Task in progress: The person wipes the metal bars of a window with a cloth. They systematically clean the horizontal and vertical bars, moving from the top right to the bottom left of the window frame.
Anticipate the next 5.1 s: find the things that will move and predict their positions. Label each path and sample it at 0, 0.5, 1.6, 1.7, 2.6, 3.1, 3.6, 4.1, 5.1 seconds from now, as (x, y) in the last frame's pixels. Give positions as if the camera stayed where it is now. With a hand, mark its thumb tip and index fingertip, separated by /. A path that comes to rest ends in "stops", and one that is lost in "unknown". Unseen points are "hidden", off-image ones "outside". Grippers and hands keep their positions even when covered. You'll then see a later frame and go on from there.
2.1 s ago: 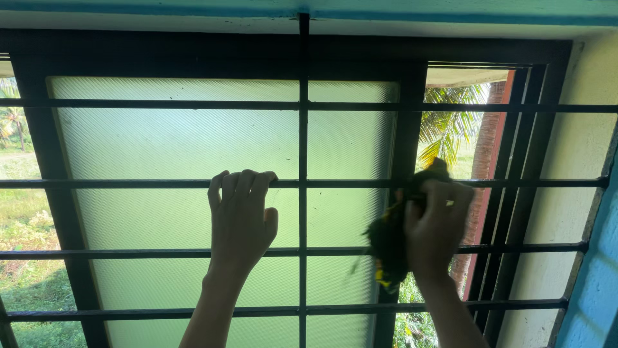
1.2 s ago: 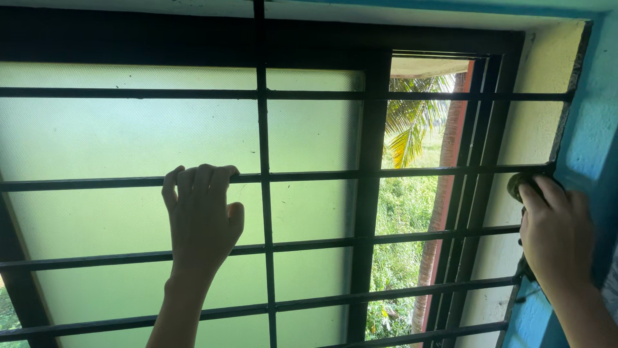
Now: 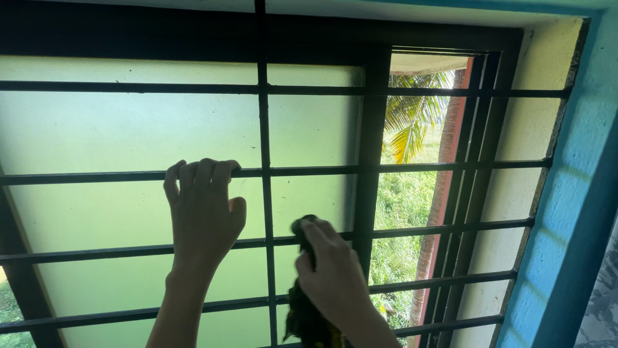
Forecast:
dark cloth with yellow pattern: (304, 295) (354, 292) (491, 284) (485, 283) (282, 302) (244, 296) (281, 308) (278, 313) (387, 314)
left hand: (231, 197)/(229, 171) (226, 200)/(229, 171) (234, 203)/(227, 173) (232, 204)/(226, 174) (228, 204)/(222, 170) (223, 209)/(223, 169) (222, 207)/(224, 168) (222, 217)/(224, 167) (228, 303)/(228, 300)
right hand: (300, 254)/(300, 224) (360, 260)/(360, 227) (491, 237)/(496, 214) (479, 239)/(482, 216) (283, 264)/(286, 230) (252, 275)/(278, 230) (279, 318)/(287, 273) (265, 340)/(266, 308) (392, 307)/(393, 279)

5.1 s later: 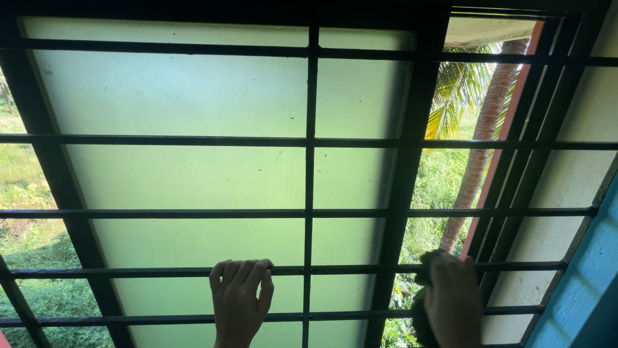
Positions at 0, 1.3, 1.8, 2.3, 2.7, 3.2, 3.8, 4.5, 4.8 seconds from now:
dark cloth with yellow pattern: (423, 295) (343, 290) (512, 297) (468, 278) (442, 282) (530, 326) (446, 275) (317, 282) (306, 326)
right hand: (428, 288)/(433, 261) (338, 281)/(345, 265) (518, 284)/(537, 261) (465, 288)/(470, 261) (442, 293)/(444, 256) (522, 282)/(536, 265) (443, 282)/(448, 264) (317, 314)/(318, 294) (305, 323)/(311, 313)

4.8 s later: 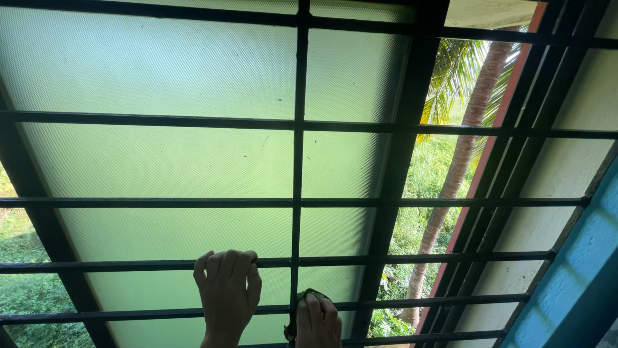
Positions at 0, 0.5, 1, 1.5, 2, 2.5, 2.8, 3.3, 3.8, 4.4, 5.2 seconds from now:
dark cloth with yellow pattern: (297, 314) (437, 311) (494, 311) (449, 311) (519, 289) (519, 304) (514, 301) (445, 342) (293, 327) (343, 336) (465, 286)
left hand: (254, 263)/(253, 259) (251, 264)/(249, 258) (252, 265)/(249, 258) (252, 265)/(251, 261) (255, 262)/(253, 258) (257, 261)/(255, 258) (257, 260)/(254, 257) (258, 259)/(256, 259) (260, 262)/(255, 257) (260, 263)/(255, 257) (261, 263)/(256, 242)
right hand: (297, 311)/(303, 301) (451, 319)/(448, 296) (500, 316)/(500, 289) (455, 326)/(459, 297) (527, 297)/(525, 283) (528, 310)/(524, 294) (519, 307)/(518, 288) (449, 318)/(449, 296) (292, 336)/(303, 298) (358, 319)/(356, 295) (472, 278)/(495, 247)

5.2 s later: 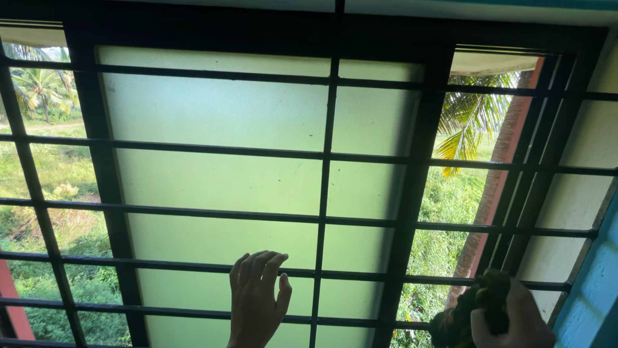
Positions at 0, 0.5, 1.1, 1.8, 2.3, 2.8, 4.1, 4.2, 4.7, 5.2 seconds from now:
dark cloth with yellow pattern: (468, 311) (426, 184) (333, 22) (346, 162) (343, 144) (332, 112) (323, 189) (324, 175) (311, 239) (322, 244)
left hand: (284, 271)/(280, 254) (266, 154)/(259, 128) (274, 144)/(259, 154) stops
right hand: (475, 304)/(495, 274) (438, 152)/(470, 120) (324, 26)/outside (335, 85)/(326, 66) (327, 65)/(325, 53) (337, 52)/(323, 7) (335, 147)/(338, 109) (330, 126)/(326, 91) (321, 216)/(315, 182) (335, 216)/(330, 183)

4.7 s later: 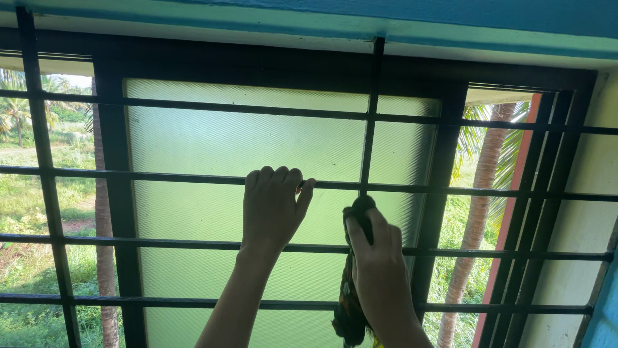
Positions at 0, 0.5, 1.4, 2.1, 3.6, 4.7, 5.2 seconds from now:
dark cloth with yellow pattern: (351, 276) (367, 282) (354, 327) outside (331, 184) (318, 173) (248, 164)
left hand: (312, 182)/(294, 192) (312, 180)/(293, 190) (312, 180)/(294, 191) (311, 181)/(292, 193) (193, 185)/(174, 184) (107, 181)/(84, 163) (111, 183)/(96, 194)
right hand: (358, 251)/(352, 218) (378, 252)/(371, 219) (358, 337)/(353, 301) outside/(332, 340) (333, 130)/(339, 95) (326, 123)/(326, 90) (211, 105)/(209, 80)

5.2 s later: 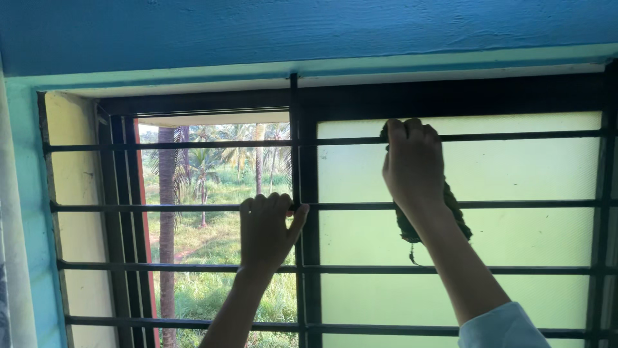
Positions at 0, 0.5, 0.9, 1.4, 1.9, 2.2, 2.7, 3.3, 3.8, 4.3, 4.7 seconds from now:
dark cloth with yellow pattern: (425, 203) (326, 211) (408, 203) (568, 241) (446, 223) (351, 203) (447, 221) (594, 228) (406, 210) (313, 196) (351, 193)
left hand: (306, 207)/(287, 215) (316, 193)/(294, 196) (297, 204)/(278, 206) (283, 207)/(265, 210) (278, 205)/(261, 210) (279, 205)/(259, 212) (281, 208)/(262, 211) stops
right hand: (392, 148)/(396, 127) (321, 145)/(311, 116) (416, 164)/(417, 133) (597, 198)/(603, 171) (393, 177)/(392, 145) (303, 168)/(297, 137) (403, 185)/(393, 154) (562, 209)/(591, 181) (429, 174)/(446, 164) (314, 166)/(316, 155) (368, 171)/(371, 158)

